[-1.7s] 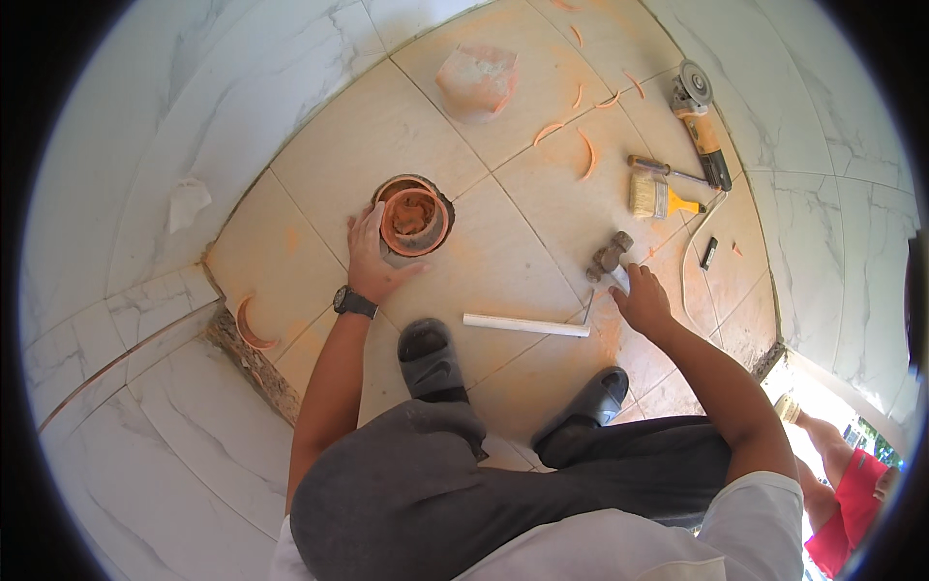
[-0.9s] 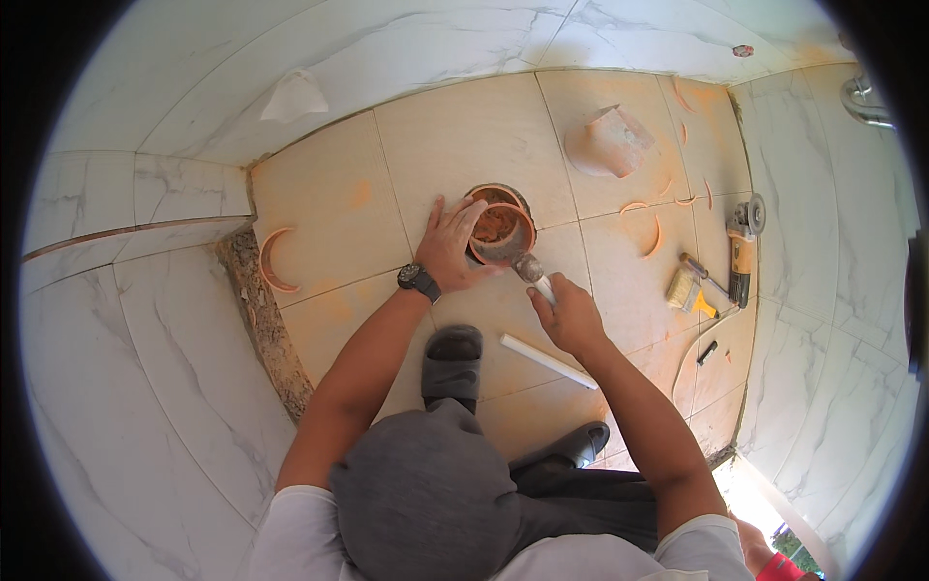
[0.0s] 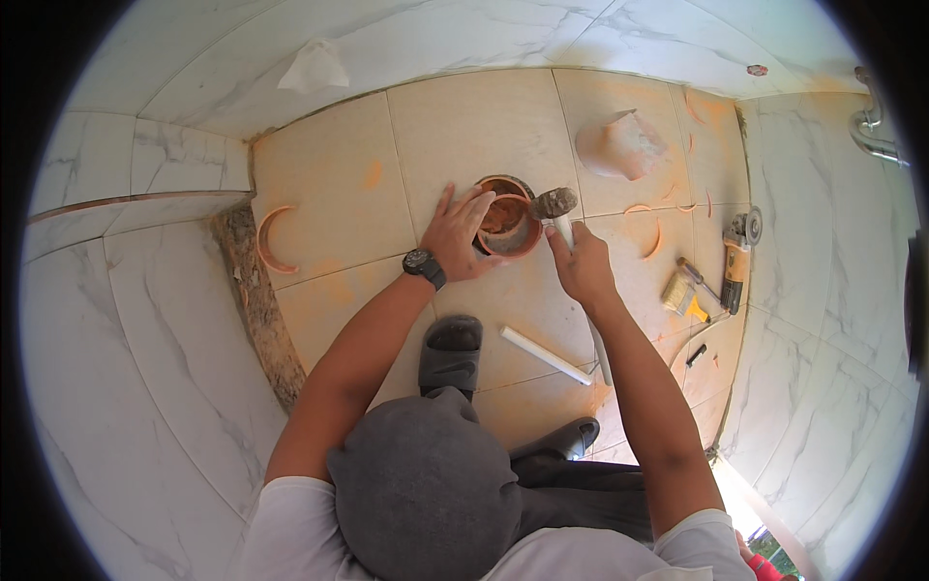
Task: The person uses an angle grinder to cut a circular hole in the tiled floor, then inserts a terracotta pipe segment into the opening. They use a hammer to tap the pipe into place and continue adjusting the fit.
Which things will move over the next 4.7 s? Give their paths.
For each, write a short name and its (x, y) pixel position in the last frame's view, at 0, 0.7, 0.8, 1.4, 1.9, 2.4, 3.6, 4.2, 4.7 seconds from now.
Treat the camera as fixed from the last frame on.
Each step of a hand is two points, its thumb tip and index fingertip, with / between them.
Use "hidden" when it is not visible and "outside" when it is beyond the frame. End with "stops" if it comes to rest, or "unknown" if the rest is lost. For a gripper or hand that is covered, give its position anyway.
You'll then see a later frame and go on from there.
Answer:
hammer with white handle: (563, 228) (499, 249) (497, 240) (568, 261) (538, 279) (552, 250) (539, 283) (507, 286) (531, 280)
left hand: (501, 259)/(491, 191) (489, 250)/(463, 173) (487, 246)/(459, 173) (497, 259)/(487, 192) (493, 258)/(486, 191) (495, 257)/(485, 189) (500, 255)/(488, 188) (468, 235)/(481, 192) (467, 237)/(479, 192)
right hand: (550, 230)/(566, 242) (492, 256)/(511, 258) (490, 254)/(509, 257) (555, 263)/(571, 274) (531, 283)/(547, 293) (540, 258)/(556, 268) (528, 289)/(545, 298) (499, 297)/(517, 298) (522, 285)/(537, 294)

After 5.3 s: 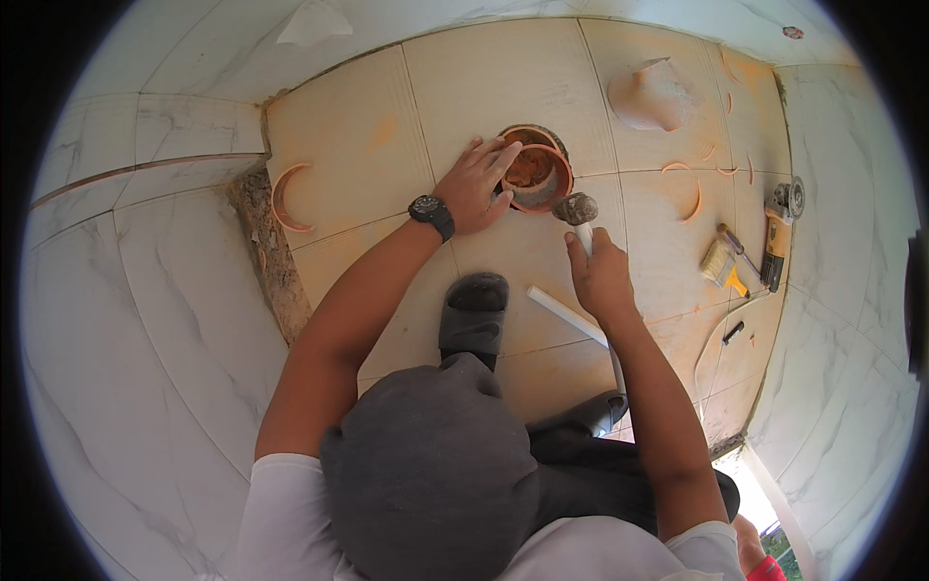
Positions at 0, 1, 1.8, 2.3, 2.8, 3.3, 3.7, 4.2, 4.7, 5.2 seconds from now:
orange pipe segment: (536, 177) (535, 177) (523, 180) (519, 177) (495, 76) (465, 150) (495, 145) (540, 169) (525, 174) (531, 180)
hammer with white handle: (584, 235) (581, 223) (654, 244) (706, 264) (690, 268) (675, 269) (693, 258) stops
left hand: (504, 191)/(516, 142) (505, 191)/(518, 141) (503, 221)/(498, 140) (515, 217)/(521, 128) (490, 71)/(493, 52) (488, 131)/(461, 136) (470, 108)/(501, 119) (463, 127)/(467, 124) (481, 193)/(485, 152) (504, 211)/(515, 141)
right hand: (570, 237)/(589, 252) (566, 223)/(583, 236) (587, 253)/(606, 258) (638, 271)/(652, 258) (637, 269)/(651, 256) (644, 268)/(656, 255) (628, 273)/(655, 228) (541, 213)/(557, 130) (515, 214)/(528, 143) (570, 183)/(587, 134)

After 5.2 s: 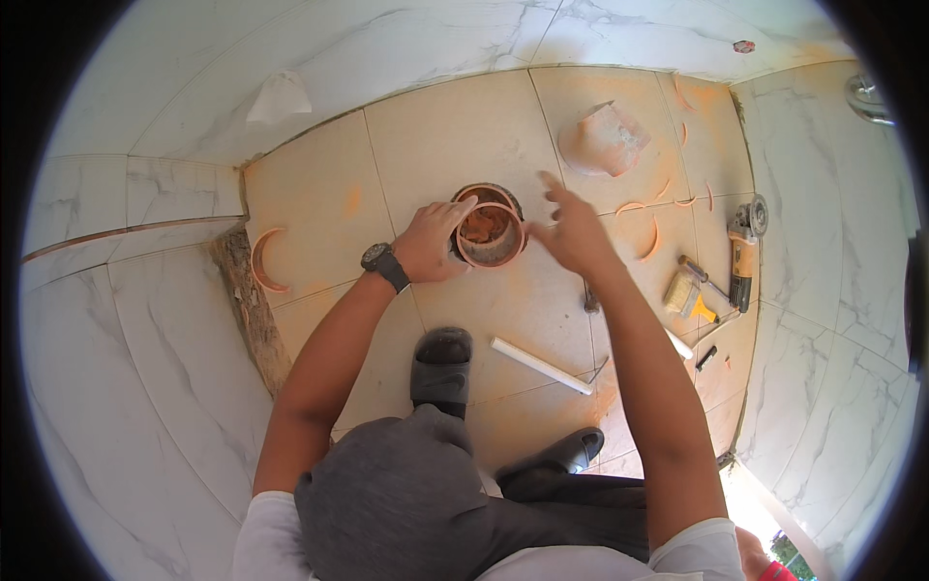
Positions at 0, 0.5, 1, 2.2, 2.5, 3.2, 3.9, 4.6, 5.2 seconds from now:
orange pipe segment: (489, 235) (489, 235) (489, 231) (482, 234) (484, 234) (493, 235) (344, 264) (319, 288) (319, 288)
hammer with white handle: (671, 340) (624, 305) (553, 266) (461, 289) (465, 286) (641, 340) (644, 350) stops
yellow angle grinder: (743, 254) (743, 254) (743, 254) (743, 254) (743, 254) (743, 254) (746, 253) (750, 279) (511, 287)
left hand: (466, 267)/(472, 198) (479, 273)/(484, 197) (486, 272)/(483, 195) (444, 228)/(472, 197) (445, 228)/(472, 198) (496, 270)/(507, 201) (360, 287)/(322, 230) (484, 338)/(478, 300) (535, 299)/(532, 284)
right hand: (526, 236)/(540, 186) (616, 314)/(632, 300) (544, 270)/(562, 284) (450, 307)/(470, 309) (453, 303)/(475, 308) (635, 346)/(648, 336) (731, 267)/(757, 265) (728, 304)/(740, 305) (501, 367)/(515, 346)

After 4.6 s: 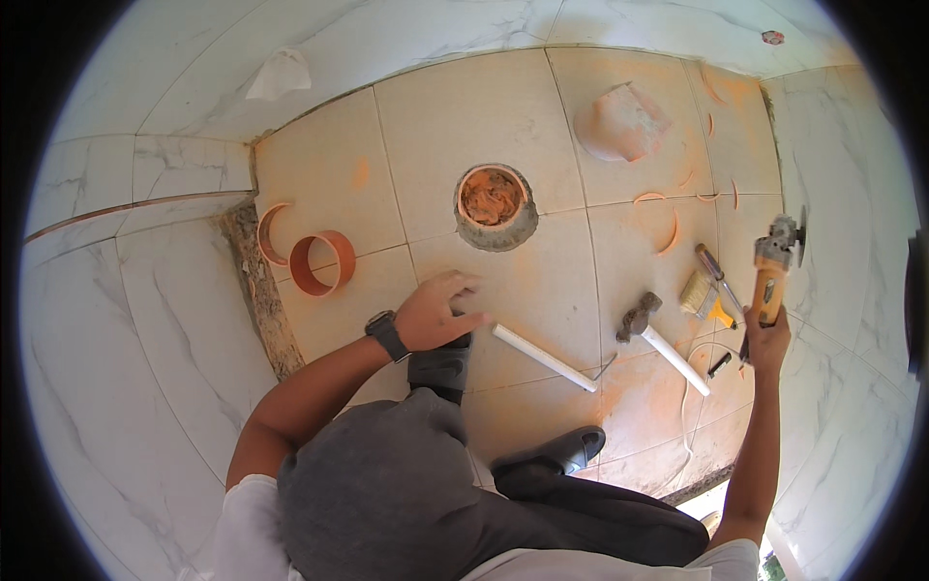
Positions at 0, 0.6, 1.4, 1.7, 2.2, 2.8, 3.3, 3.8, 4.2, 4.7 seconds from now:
yellow angle grinder: (771, 285) (512, 273) (504, 270) stops
left hand: (486, 323)/(484, 284) (542, 287)/(540, 271) (526, 280)/(519, 262) stops
right hand: (746, 310)/(759, 312) (501, 355)/(519, 334) (514, 321)/(529, 305) (509, 318)/(522, 306) stops

